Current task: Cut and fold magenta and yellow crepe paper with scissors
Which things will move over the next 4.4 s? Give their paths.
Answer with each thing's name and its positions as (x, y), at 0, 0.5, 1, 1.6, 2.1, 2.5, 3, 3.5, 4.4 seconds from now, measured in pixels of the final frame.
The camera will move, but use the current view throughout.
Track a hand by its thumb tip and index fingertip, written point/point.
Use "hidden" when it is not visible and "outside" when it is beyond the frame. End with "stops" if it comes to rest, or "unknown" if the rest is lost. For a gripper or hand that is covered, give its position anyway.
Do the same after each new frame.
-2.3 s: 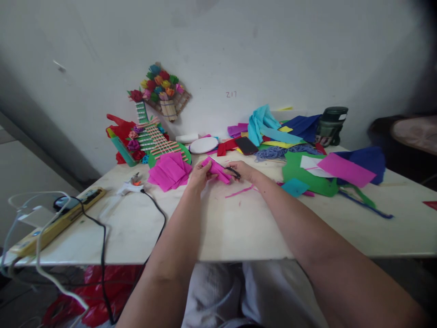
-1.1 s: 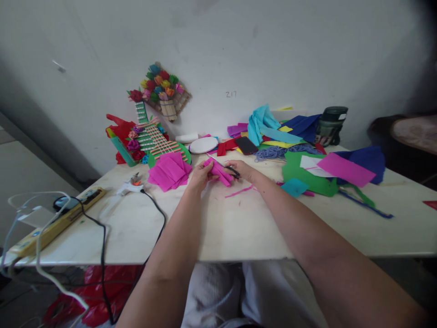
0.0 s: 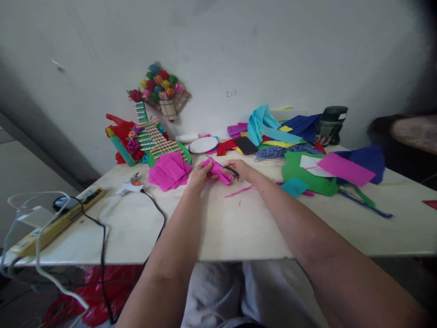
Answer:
black-handled scissors: (227, 169) (228, 168) (227, 167) (227, 168) (234, 167) (239, 167) (247, 168) (247, 168) hidden

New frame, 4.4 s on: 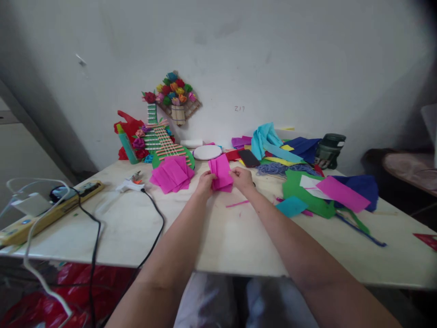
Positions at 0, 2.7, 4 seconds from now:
long magenta crepe paper sheet: (221, 172) (226, 175) (231, 179)
left hand: (217, 177)/(215, 173) (214, 171)/(214, 177) (201, 164)/(201, 163)
right hand: (230, 172)/(228, 175) (245, 168)/(242, 174) (241, 169)/(239, 175)

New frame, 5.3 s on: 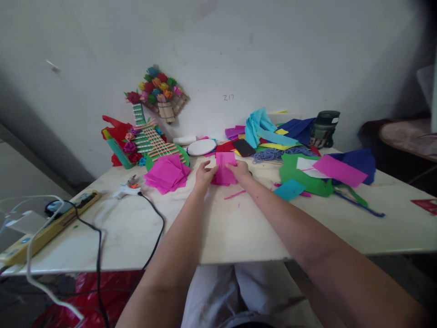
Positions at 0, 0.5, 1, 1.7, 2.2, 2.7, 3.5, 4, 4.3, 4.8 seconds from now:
long magenta crepe paper sheet: (226, 168) (222, 168) (220, 170) (221, 167) (221, 170) (220, 171) (224, 168) (221, 167) (213, 163) (208, 163)
left hand: (219, 166)/(212, 162) (213, 171)/(210, 162) (212, 163)/(209, 171) (211, 160)/(206, 173) (212, 163)/(209, 169) (210, 164)/(208, 168) (215, 168)/(212, 156) (216, 168)/(213, 160) (207, 165)/(203, 157) (204, 165)/(200, 158)
right hand: (225, 164)/(226, 164) (223, 165)/(223, 167) (220, 167)/(221, 167) (230, 157)/(236, 167) (230, 160)/(232, 168) (231, 160)/(232, 164) (233, 158)/(233, 164) (233, 158)/(231, 163) (233, 159)/(230, 159) (232, 172)/(231, 172)

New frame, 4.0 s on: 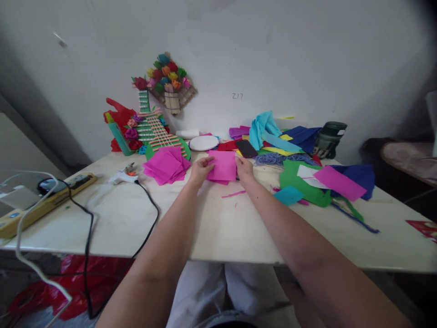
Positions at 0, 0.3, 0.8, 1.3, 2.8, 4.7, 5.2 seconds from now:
long magenta crepe paper sheet: (222, 165) (214, 160) (209, 159) (207, 162) (230, 144) (219, 162) (221, 162)
left hand: (217, 165)/(215, 157) (208, 161)/(205, 153) (205, 161)/(202, 154) (205, 162)/(201, 153) (209, 158)/(213, 160) (210, 158)/(210, 159) (208, 156)/(209, 157)
right hand: (235, 157)/(232, 162) (234, 158)/(231, 158) (232, 172)/(230, 171) (231, 172)/(233, 171) (243, 150)/(241, 153) (232, 162)/(233, 162) (234, 162)/(234, 161)

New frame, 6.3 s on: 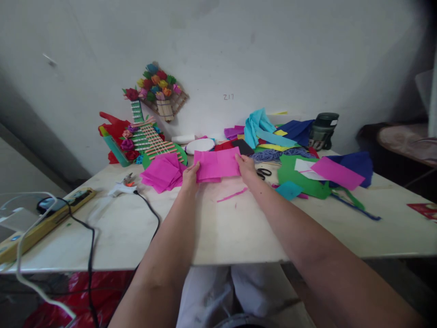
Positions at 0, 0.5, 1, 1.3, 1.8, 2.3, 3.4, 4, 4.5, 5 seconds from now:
long magenta crepe paper sheet: (217, 164) (220, 164) (221, 168) (222, 171) (218, 175) (226, 175) (233, 174) stops
small magenta crepe paper piece: (210, 180) (210, 180) (210, 180) (210, 180) (210, 180) (210, 180) (218, 171) (218, 175) stops
left hand: (202, 162)/(202, 163) (207, 166)/(206, 166) (207, 164)/(207, 168) (209, 168)/(208, 172) (210, 171)/(206, 179) (208, 172)/(204, 180) (213, 166)/(208, 170) (206, 173)/(206, 175) stops
right hand: (236, 154)/(237, 162) (235, 157)/(235, 158) (236, 162)/(239, 167) (239, 166)/(239, 163) (225, 168)/(221, 164) (211, 182)/(211, 173) (210, 184)/(211, 170) (214, 182)/(212, 175) (230, 175)/(227, 167) (236, 167)/(234, 164)

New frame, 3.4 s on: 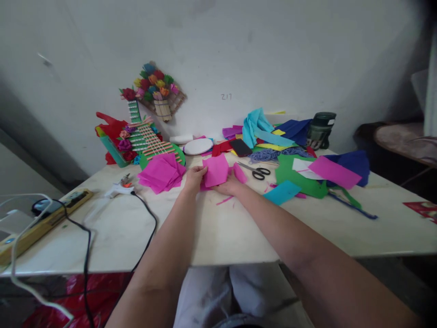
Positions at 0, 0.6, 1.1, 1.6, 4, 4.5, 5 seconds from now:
long magenta crepe paper sheet: (232, 174) (232, 174) (228, 177) (230, 177) (222, 178) stops
small magenta crepe paper piece: (215, 171) (215, 175) (215, 176) (215, 177) (206, 180) stops
left hand: (211, 166)/(206, 170) (204, 173)/(204, 175) (204, 173)/(204, 175) (204, 173)/(204, 175) (205, 175)/(202, 180) stops
right hand: (208, 184)/(209, 170) (212, 182)/(210, 175) (228, 175)/(225, 167) (234, 166)/(232, 164) unknown

